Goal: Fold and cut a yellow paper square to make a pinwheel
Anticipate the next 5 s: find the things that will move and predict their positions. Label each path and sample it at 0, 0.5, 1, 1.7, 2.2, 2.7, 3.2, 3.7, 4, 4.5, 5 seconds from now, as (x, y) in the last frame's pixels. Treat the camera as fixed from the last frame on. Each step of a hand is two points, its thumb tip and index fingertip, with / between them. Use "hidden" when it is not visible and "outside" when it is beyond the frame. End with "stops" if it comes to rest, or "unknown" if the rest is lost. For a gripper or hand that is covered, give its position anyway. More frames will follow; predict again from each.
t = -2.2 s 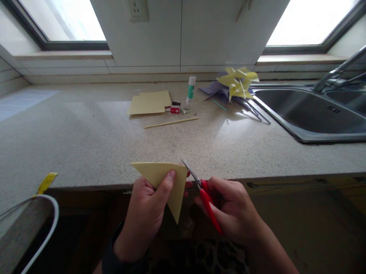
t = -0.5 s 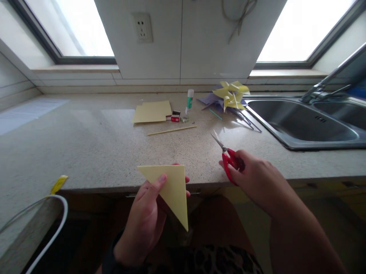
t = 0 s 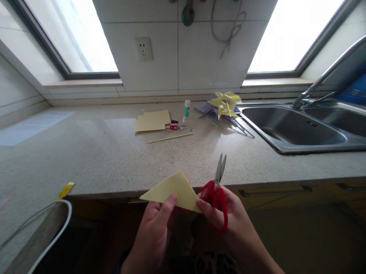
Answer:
folded yellow paper square: (174, 190) (180, 196) (191, 190) (179, 178) (177, 178) (175, 180) (173, 175) (178, 177) (182, 183) (180, 181) (179, 178)
red-handled scissors: (216, 190) (224, 187) (224, 174) (224, 154) (227, 157) stops
left hand: (177, 192)/(180, 188) (166, 214)/(168, 193) (172, 201)/(179, 193) (162, 174)/(162, 175) (165, 172)/(161, 177) (165, 173)/(161, 179) (164, 172)/(162, 177) (161, 170)/(162, 171) (160, 169)/(163, 171) (158, 168)/(159, 173) (165, 163)/(160, 168)
right hand: (197, 201)/(201, 202) (204, 193)/(207, 198) (210, 177)/(212, 187) (226, 155)/(233, 164) (212, 168)/(214, 160) (185, 204)/(183, 188) (189, 191)/(183, 189) (193, 178)/(199, 193) (198, 174)/(198, 190) (205, 168)/(204, 174) (202, 174)/(201, 157)

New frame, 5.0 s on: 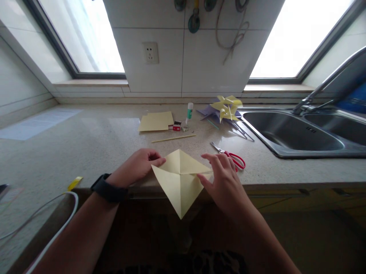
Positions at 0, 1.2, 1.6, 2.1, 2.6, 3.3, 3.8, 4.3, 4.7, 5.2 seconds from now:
folded yellow paper square: (181, 177) (177, 173) (176, 167) (176, 171) (176, 171) (179, 167) (178, 168) (171, 181) (170, 170) (172, 174)
left hand: (168, 161)/(164, 166) (164, 183)/(173, 172) (169, 198)/(176, 179) (162, 202)/(171, 185) (162, 196)/(171, 188) (152, 192)/(160, 182) (161, 201)/(168, 219) (171, 191)/(181, 186) (177, 182)/(176, 166) (151, 202)/(165, 251)
right hand: (203, 173)/(202, 157) (187, 198)/(183, 174) (188, 193)/(180, 181) (188, 195)/(185, 184) (191, 189)/(186, 187) (189, 189)/(187, 185) (190, 189)/(187, 186) (195, 199)/(187, 198) (195, 197)/(188, 192) (196, 185)/(191, 182)

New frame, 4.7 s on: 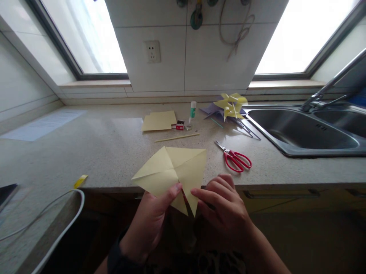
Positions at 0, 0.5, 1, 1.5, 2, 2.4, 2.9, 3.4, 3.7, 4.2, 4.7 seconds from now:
folded yellow paper square: (174, 170) (176, 174) (185, 148) (187, 136) (180, 136) (180, 138) (181, 139) (180, 139) (181, 139) (181, 139) (184, 143)
left hand: (182, 182)/(181, 166) (156, 204)/(171, 255) (186, 153)/(191, 163) (189, 147)/(190, 151) (183, 151)/(185, 154) (184, 153)/(184, 155) (186, 156)/(184, 157) (187, 159)/(184, 158) (187, 158)/(185, 158) (188, 159)/(185, 158) (188, 160)/(187, 160)
right hand: (200, 198)/(193, 193) (201, 185)/(196, 182) (201, 166)/(198, 162) (192, 162)/(190, 153) (187, 165)/(185, 157) (188, 162)/(186, 160) (190, 160)/(192, 157) (189, 161)/(193, 157) (189, 162)/(193, 158) (188, 162)/(197, 161) (188, 162)/(197, 162)

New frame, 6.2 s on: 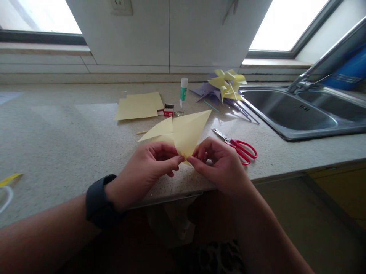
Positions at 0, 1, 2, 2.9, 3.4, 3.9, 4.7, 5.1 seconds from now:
folded yellow paper square: (178, 132) (176, 132) (169, 129) (168, 132) (167, 132) (167, 132) (182, 135) (180, 134)
red-handled scissors: (236, 145) (233, 145) (214, 189) (210, 189) (210, 189) (210, 189) (207, 191) (207, 192)
left hand: (187, 160)/(185, 158) (185, 157)/(182, 155) (183, 150)/(179, 151) (182, 153)/(180, 153) (182, 153)/(179, 154) (182, 154)/(180, 154) (181, 149)/(180, 152) (181, 149)/(179, 149)
right hand: (185, 163)/(199, 160) (231, 148)/(235, 145) (204, 203)/(215, 204) (197, 206)/(213, 205) (197, 205)/(212, 205) (197, 204)/(213, 204) (191, 203)/(209, 205) (192, 203)/(209, 205)

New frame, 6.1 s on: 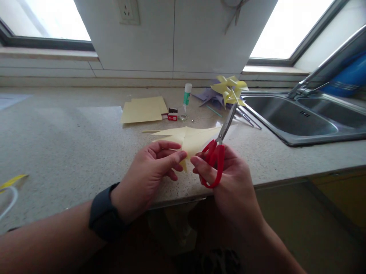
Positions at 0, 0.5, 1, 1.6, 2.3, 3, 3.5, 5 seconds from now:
folded yellow paper square: (188, 140) (184, 140) (180, 139) (163, 130) (161, 128) (161, 128) (160, 128) (174, 137)
red-handled scissors: (217, 150) (217, 144) (211, 146) (208, 193) (206, 195) (206, 194) (206, 194) (233, 194)
left hand: (189, 153)/(182, 149) (189, 148)/(189, 168) (193, 159)/(184, 170) (184, 146)/(181, 156) (187, 151)/(183, 157) (187, 151)/(183, 159) (187, 151)/(183, 160) (189, 162)/(183, 168)
right hand: (190, 159)/(203, 157) (195, 156)/(204, 153) (192, 162)/(203, 158) (196, 198)/(211, 208) (195, 199)/(211, 209) (194, 198)/(209, 207) (195, 199)/(210, 208) (223, 212)/(243, 206)

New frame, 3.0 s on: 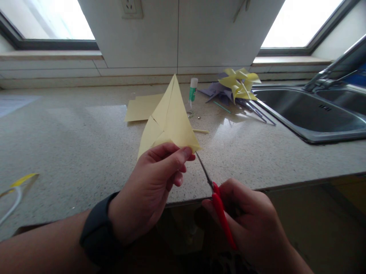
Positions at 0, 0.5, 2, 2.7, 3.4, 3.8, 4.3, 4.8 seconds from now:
folded yellow paper square: (167, 125) (166, 125) (181, 135) (183, 136) (183, 137) (184, 136) (186, 138) (190, 137)
red-handled scissors: (217, 198) (217, 197) (248, 198) (247, 190) (245, 190) (246, 189) (246, 191) (247, 193)
left hand: (195, 151)/(192, 160) (195, 150)/(191, 160) (198, 162)/(191, 169) (199, 162)/(193, 169) (200, 162)/(194, 170) (200, 162)/(193, 171) (201, 163)/(193, 171) (200, 166)/(195, 171)
right hand: (204, 202)/(221, 212) (204, 203)/(222, 213) (237, 218)/(260, 213) (242, 209)/(258, 200) (240, 208)/(258, 200) (242, 209)/(259, 201) (243, 210)/(259, 201) (245, 212)/(261, 201)

